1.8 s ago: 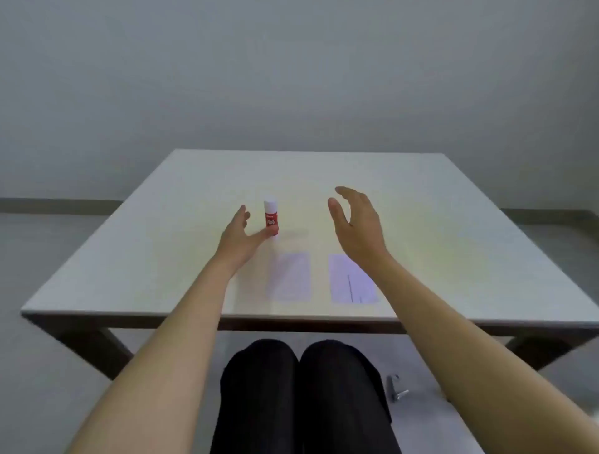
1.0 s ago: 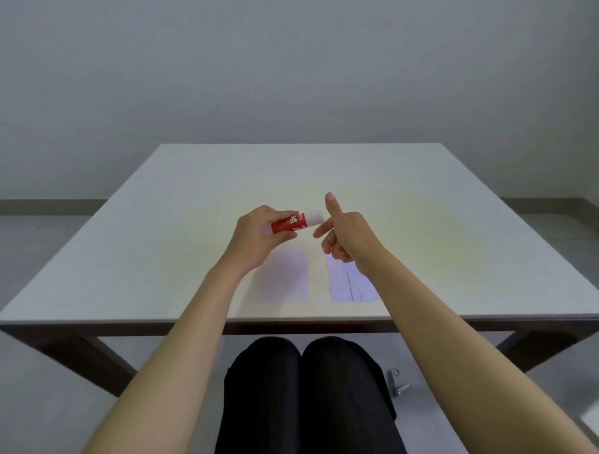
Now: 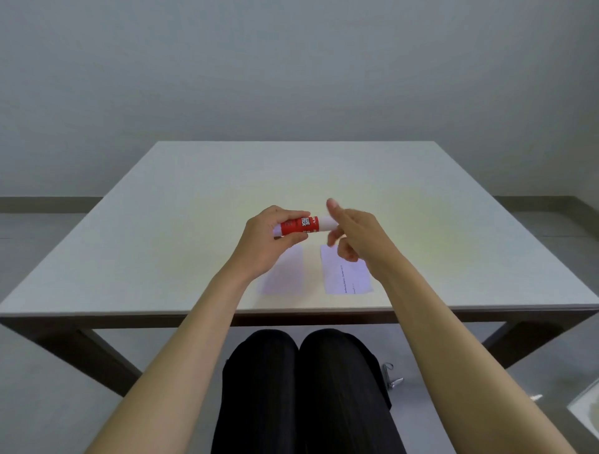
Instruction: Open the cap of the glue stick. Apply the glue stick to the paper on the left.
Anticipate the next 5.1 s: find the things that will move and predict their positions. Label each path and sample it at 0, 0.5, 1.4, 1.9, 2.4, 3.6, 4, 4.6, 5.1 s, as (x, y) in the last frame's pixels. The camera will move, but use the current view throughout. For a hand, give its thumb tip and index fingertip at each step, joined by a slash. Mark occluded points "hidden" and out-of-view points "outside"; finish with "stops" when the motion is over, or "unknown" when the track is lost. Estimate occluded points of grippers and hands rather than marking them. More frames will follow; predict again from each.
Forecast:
red glue stick: (299, 226) (297, 228) (259, 210) (274, 207) (287, 209) (279, 206) (278, 209) (319, 220) (286, 242)
white glue stick cap: (327, 223) (325, 226) (370, 220) stops
left hand: (304, 233)/(310, 210) (304, 237)/(308, 221) (267, 207)/(263, 207) (278, 201)/(277, 202) (295, 203)/(292, 202) (289, 202)/(285, 201) (288, 206)/(284, 204) (265, 258)/(260, 232) (272, 289)/(272, 239)
right hand: (326, 202)/(324, 224) (322, 224)/(321, 219) (375, 221)/(370, 205) (297, 220)/(299, 203) (317, 198)/(308, 233) (302, 207)/(294, 222) (300, 205)/(293, 225) (320, 218)/(310, 220) (282, 248)/(280, 239)

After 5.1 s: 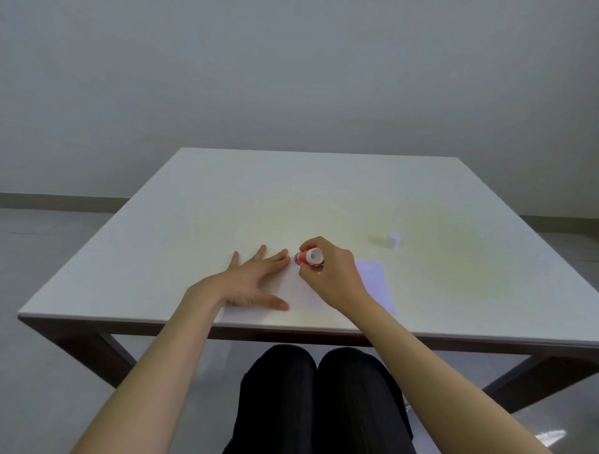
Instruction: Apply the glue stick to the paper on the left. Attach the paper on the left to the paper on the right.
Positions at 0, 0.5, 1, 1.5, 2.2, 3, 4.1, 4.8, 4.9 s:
red glue stick: (307, 257) (326, 254) (330, 263) (344, 281) (345, 246) (293, 279) (286, 217) (261, 220) (261, 221)
left hand: (290, 305)/(291, 253) (289, 306)/(289, 254) (290, 308)/(290, 254) (289, 307)/(290, 254) (288, 307)/(289, 254) (292, 308)/(292, 254) (289, 211)/(286, 209) (264, 212)/(261, 217) (264, 213)/(262, 219)
right hand: (302, 263)/(301, 254) (320, 259)/(319, 254) (324, 271)/(321, 262) (341, 289)/(335, 283) (344, 250)/(340, 248) (291, 288)/(288, 280) (310, 263)/(307, 264) (293, 297)/(294, 280) (285, 299)/(292, 279)

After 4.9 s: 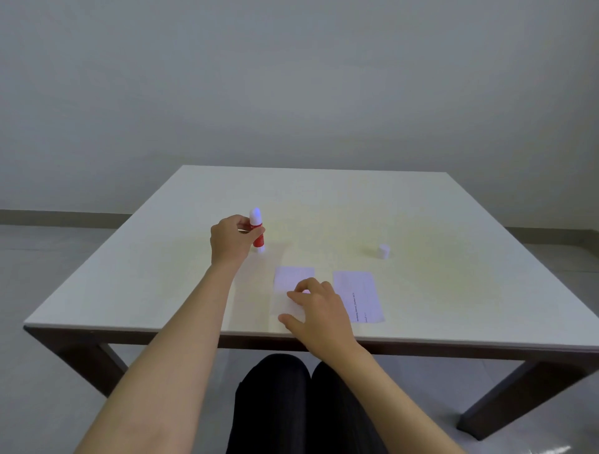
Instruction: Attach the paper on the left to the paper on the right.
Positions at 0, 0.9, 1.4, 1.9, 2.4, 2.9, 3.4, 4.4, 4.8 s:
blank white paper slip: (290, 286) (339, 235) (349, 251) (358, 284) (360, 290) (363, 291) (364, 293) (365, 296) (349, 292)
left hand: (261, 226)/(258, 232) (292, 241)/(297, 243) (324, 252)/(328, 255) (333, 284)/(333, 290) (334, 291)/(332, 295) (334, 293)/(333, 295) (332, 295)/(332, 301) (350, 310)/(349, 272) (334, 305)/(334, 269)
right hand: (280, 307)/(287, 289) (359, 260)/(363, 263) (366, 268)/(365, 273) (379, 293)/(382, 301) (383, 301)/(383, 307) (384, 304)/(383, 309) (387, 305)/(385, 310) (384, 304)/(383, 293) (364, 297)/(356, 284)

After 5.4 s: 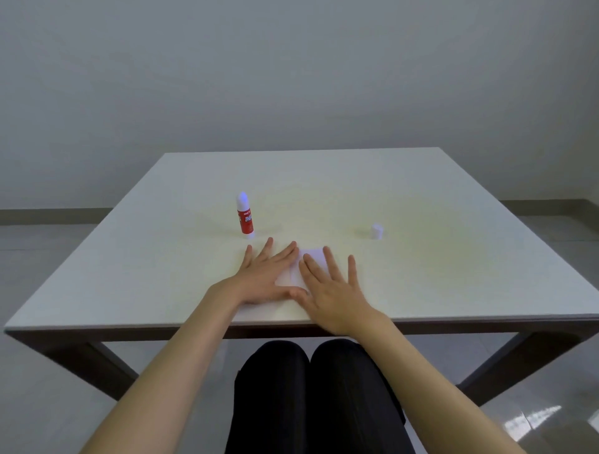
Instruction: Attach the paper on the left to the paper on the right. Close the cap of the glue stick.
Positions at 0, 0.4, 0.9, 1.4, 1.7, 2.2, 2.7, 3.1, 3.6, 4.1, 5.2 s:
red glue stick: (245, 217) (245, 217) (245, 217) (245, 217) (245, 217) (245, 217) (245, 217) (245, 217) (245, 217) (268, 220) (301, 211)
left hand: (304, 289)/(300, 244) (301, 289)/(298, 244) (306, 297)/(299, 245) (305, 297)/(297, 245) (304, 297)/(297, 244) (306, 297)/(299, 246) (304, 296)/(298, 245) (306, 295)/(297, 244) (241, 218)/(225, 213) (267, 213)/(272, 216) (301, 203)/(297, 205)
right hand: (292, 286)/(302, 254) (280, 294)/(293, 253) (299, 297)/(304, 259) (308, 315)/(325, 266) (321, 308)/(332, 261) (297, 282)/(312, 244) (288, 285)/(306, 246) (309, 298)/(328, 249) (314, 295)/(336, 245) (312, 273)/(336, 224) (312, 225)/(313, 231)

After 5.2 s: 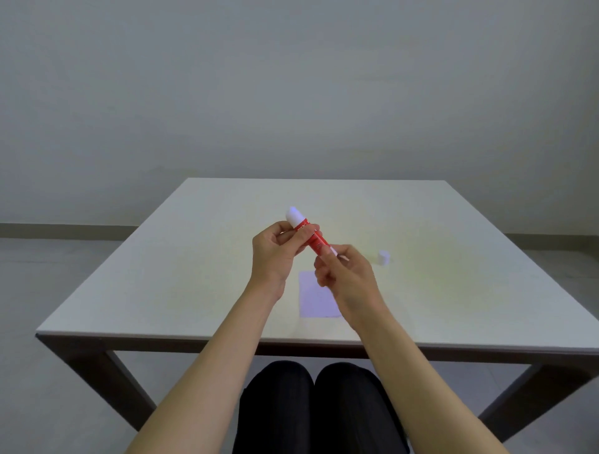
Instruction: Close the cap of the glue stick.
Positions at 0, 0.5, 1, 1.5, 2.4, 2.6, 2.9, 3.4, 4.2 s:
red glue stick: (313, 235) (316, 237) (319, 238) (306, 242) (296, 245) (296, 247) (295, 245) (303, 250) (275, 248)
white glue stick cap: (384, 257) (384, 257) (384, 257) (364, 248) (323, 229) (318, 240) (315, 237) (317, 238) (275, 231)
left hand: (313, 228)/(310, 229) (321, 228)/(316, 228) (321, 228)/(317, 229) (311, 233)/(312, 233) (312, 248)/(310, 230) (313, 254)/(313, 236) (314, 251)/(311, 234) (318, 255)/(313, 245) (283, 246)/(272, 243)
right hand: (323, 248)/(324, 253) (330, 245)/(319, 254) (334, 246)/(317, 263) (351, 260)/(373, 224) (325, 236)/(323, 224) (317, 241)/(323, 245) (313, 240)/(318, 236) (307, 232)/(335, 257) (337, 267)/(337, 278)

